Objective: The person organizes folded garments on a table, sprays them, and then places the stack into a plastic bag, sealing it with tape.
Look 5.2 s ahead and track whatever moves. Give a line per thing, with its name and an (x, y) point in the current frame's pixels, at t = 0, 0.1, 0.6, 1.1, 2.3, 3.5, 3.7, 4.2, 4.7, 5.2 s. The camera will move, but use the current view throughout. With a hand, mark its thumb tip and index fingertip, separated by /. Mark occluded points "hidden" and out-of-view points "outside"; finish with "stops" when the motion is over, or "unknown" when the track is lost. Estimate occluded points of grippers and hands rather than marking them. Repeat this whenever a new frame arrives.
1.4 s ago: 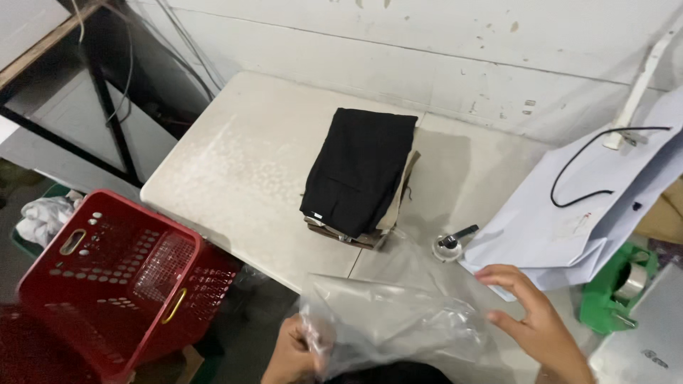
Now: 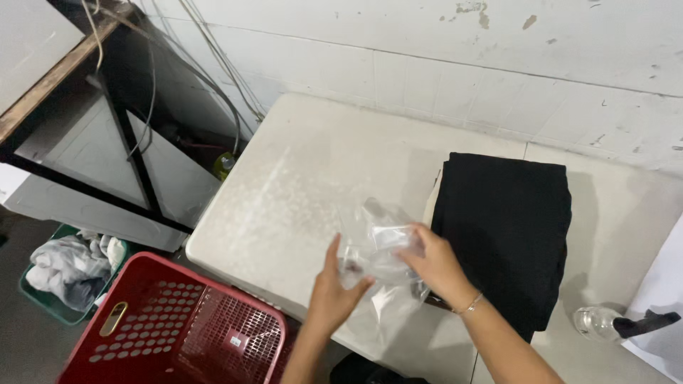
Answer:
clear plastic bag: (382, 261) (381, 257) (425, 252) (478, 252) (501, 206) (487, 170) (482, 138) (467, 158) (453, 143) (455, 178)
left hand: (366, 283)/(342, 246) (368, 271)/(345, 242) (435, 274)/(409, 236) (427, 260)/(414, 217) (409, 198)/(410, 189) (409, 230)/(414, 218) (408, 190)/(412, 179) (416, 206)/(411, 186) (420, 185)/(406, 167) (403, 258)/(403, 252)
right hand: (399, 258)/(405, 242) (414, 267)/(409, 248) (456, 275)/(457, 246) (515, 278)/(543, 259) (589, 228)/(583, 239) (559, 235)/(538, 244) (548, 189)/(555, 186) (525, 224)/(530, 230) (519, 181)/(524, 190) (524, 289)/(520, 292)

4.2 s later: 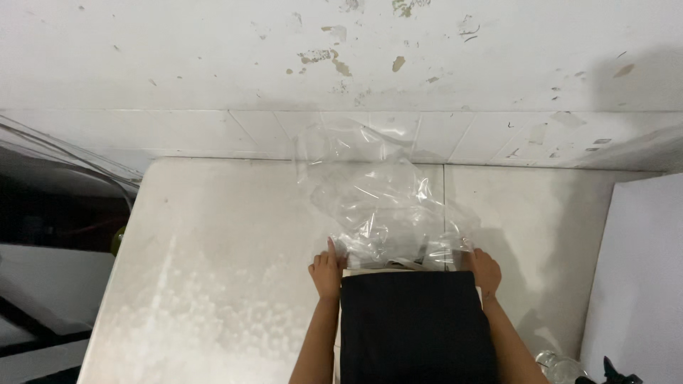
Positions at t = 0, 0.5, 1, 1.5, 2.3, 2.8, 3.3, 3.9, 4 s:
clear plastic bag: (384, 197) (364, 184) (379, 218) (378, 221) (384, 227) (384, 231) (402, 275) (403, 271) (401, 279)
left hand: (344, 265)/(332, 246) (343, 238)/(321, 222) (345, 337)/(344, 327) (330, 310)/(340, 298) (337, 289)/(347, 278) (349, 298)/(346, 296) (331, 369)/(336, 370) (335, 361)/(342, 364) (335, 381)/outside
right hand: (463, 264)/(470, 269) (445, 218)/(453, 225) (479, 334)/(477, 338) (478, 303)/(482, 300) (467, 274)/(461, 284) (459, 290)/(472, 299) (489, 372)/outside (462, 351)/(467, 333) (465, 371)/(467, 358)

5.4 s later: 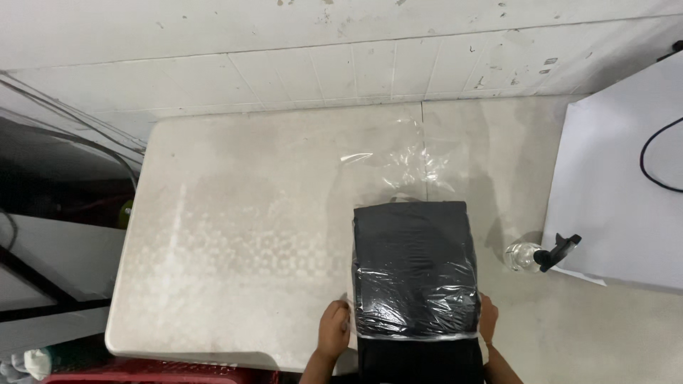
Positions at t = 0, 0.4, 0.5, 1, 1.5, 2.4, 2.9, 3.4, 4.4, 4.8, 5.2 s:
clear plastic bag: (411, 240) (411, 242) (412, 243) (393, 254) (402, 267) (410, 263) (410, 242) (408, 255) (407, 253) (420, 290) (424, 213)
stack of folded garments: (415, 288) (415, 288) (415, 288) (397, 290) (404, 290) (411, 287) (409, 253) (409, 253) (408, 257) (420, 298) (424, 228)
left hand: (344, 325)/(347, 327) (342, 300)/(344, 292) (348, 315)/(350, 295) (322, 357)/(337, 328) (336, 280)/(353, 267) (361, 345)/(351, 323) (363, 322)/(360, 324) (348, 348)/(351, 345) (356, 319)/(351, 298) (308, 298)/(304, 271) (289, 195)/(287, 208)
right hand: (480, 313)/(481, 314) (471, 313)/(469, 317) (472, 320)/(470, 324) (512, 355)/(501, 345) (472, 289)/(449, 289) (468, 339)/(467, 333) (458, 324)/(466, 325) (468, 341)/(471, 347) (464, 320)/(468, 295) (534, 304)/(514, 280) (559, 148)/(566, 161)

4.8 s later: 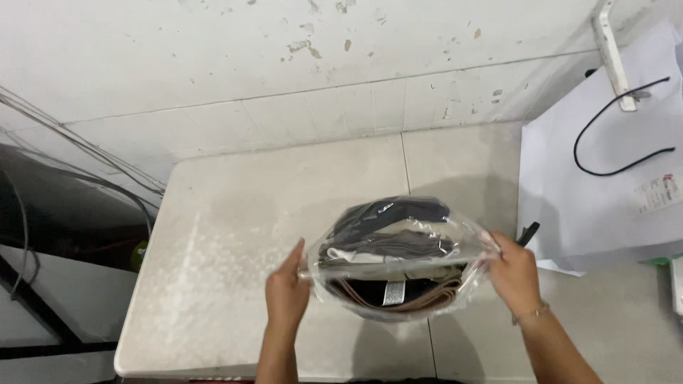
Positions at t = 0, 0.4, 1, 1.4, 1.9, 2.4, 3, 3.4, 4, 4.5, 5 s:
clear plastic bag: (397, 258) (389, 186) (401, 177) (399, 176) (403, 181) (399, 194) (403, 193) (420, 193) (408, 202) (409, 198) (413, 196)
stack of folded garments: (395, 259) (388, 193) (395, 183) (395, 183) (391, 186) (391, 195) (399, 190) (415, 193) (408, 204) (408, 199) (409, 196)
green tape dispenser: hidden hidden hidden hidden hidden hidden hidden hidden outside (631, 359) (515, 271)
left hand: (305, 268)/(301, 247) (289, 174)/(288, 185) (345, 145)/(326, 93) (382, 155)/(378, 151) (403, 203)/(398, 205) (390, 238)/(404, 219) (400, 232)/(406, 227) (411, 226)/(412, 223) (393, 229)/(398, 227) (397, 227)/(401, 227) (402, 229)/(406, 230)
right hand: (492, 265)/(474, 248) (482, 136)/(489, 144) (501, 106)/(505, 110) (531, 90)/(544, 71) (395, 223)/(399, 196) (492, 191)/(467, 170) (508, 173)/(489, 171) (678, 291)/outside (656, 266)/(678, 264) outside (484, 331)/(506, 317)

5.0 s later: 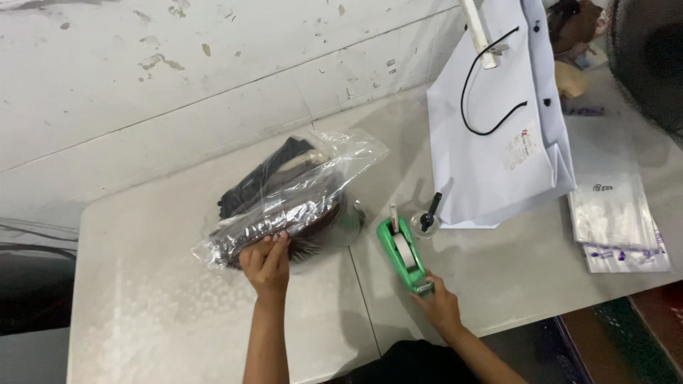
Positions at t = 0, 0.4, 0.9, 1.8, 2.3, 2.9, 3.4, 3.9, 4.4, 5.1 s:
clear plastic bag: (288, 205) (279, 208) (278, 209) (284, 204) (276, 208) (280, 207) (282, 208) (289, 208) (283, 211) (278, 216)
green tape dispenser: (404, 254) (390, 227) (384, 231) stops
left hand: (285, 242)/(286, 243) (281, 246)/(282, 246) (279, 246)/(281, 245) (285, 258)/(277, 250) (286, 255)/(280, 244) (289, 255)/(282, 245) (289, 253)/(281, 247) (288, 256)/(281, 250) (280, 261)/(281, 251) (276, 275)/(276, 258)
right hand: (413, 303)/(429, 286) (400, 244)/(407, 249) (413, 266)/(417, 274) (312, 255)/(332, 257) (393, 241)/(412, 247) (417, 268)/(422, 274) (318, 251)/(322, 253) (333, 228)/(364, 209) (408, 246)/(412, 255) (411, 272)/(416, 276)

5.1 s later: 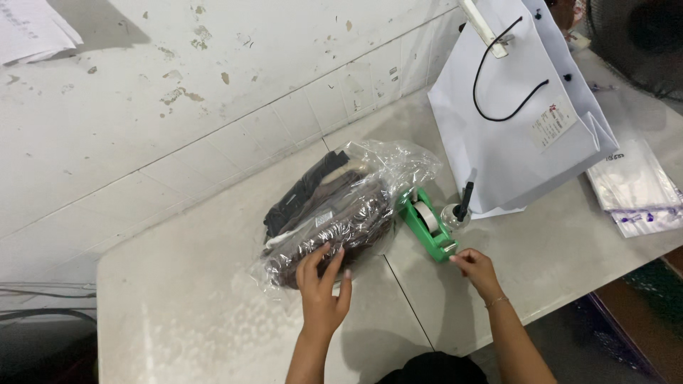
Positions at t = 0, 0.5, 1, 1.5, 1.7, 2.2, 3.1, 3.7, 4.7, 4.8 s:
clear plastic bag: (336, 217) (335, 219) (333, 218) (339, 214) (334, 227) (300, 232) (299, 240) (299, 234) (307, 236) (306, 236)
stack of folded garments: (328, 220) (331, 220) (331, 220) (331, 220) (330, 233) (299, 241) (298, 246) (298, 243) (305, 242) (305, 241)
left hand: (344, 276)/(343, 258) (286, 287)/(228, 269) (270, 291)/(239, 266) (257, 253)/(266, 228) (290, 302)/(279, 269) (343, 309)/(348, 289) (327, 323)/(333, 309) (345, 306)/(329, 289) (339, 291)/(336, 285) (340, 291)/(336, 285)
right hand: (453, 263)/(458, 266) (380, 321)/(382, 312) (318, 288)/(344, 297) (354, 290)/(374, 260) (376, 266)/(383, 237) (355, 247)/(345, 248) (349, 319)/(344, 294) (345, 306)/(347, 305) (429, 254)/(445, 246) (431, 243)/(440, 247)

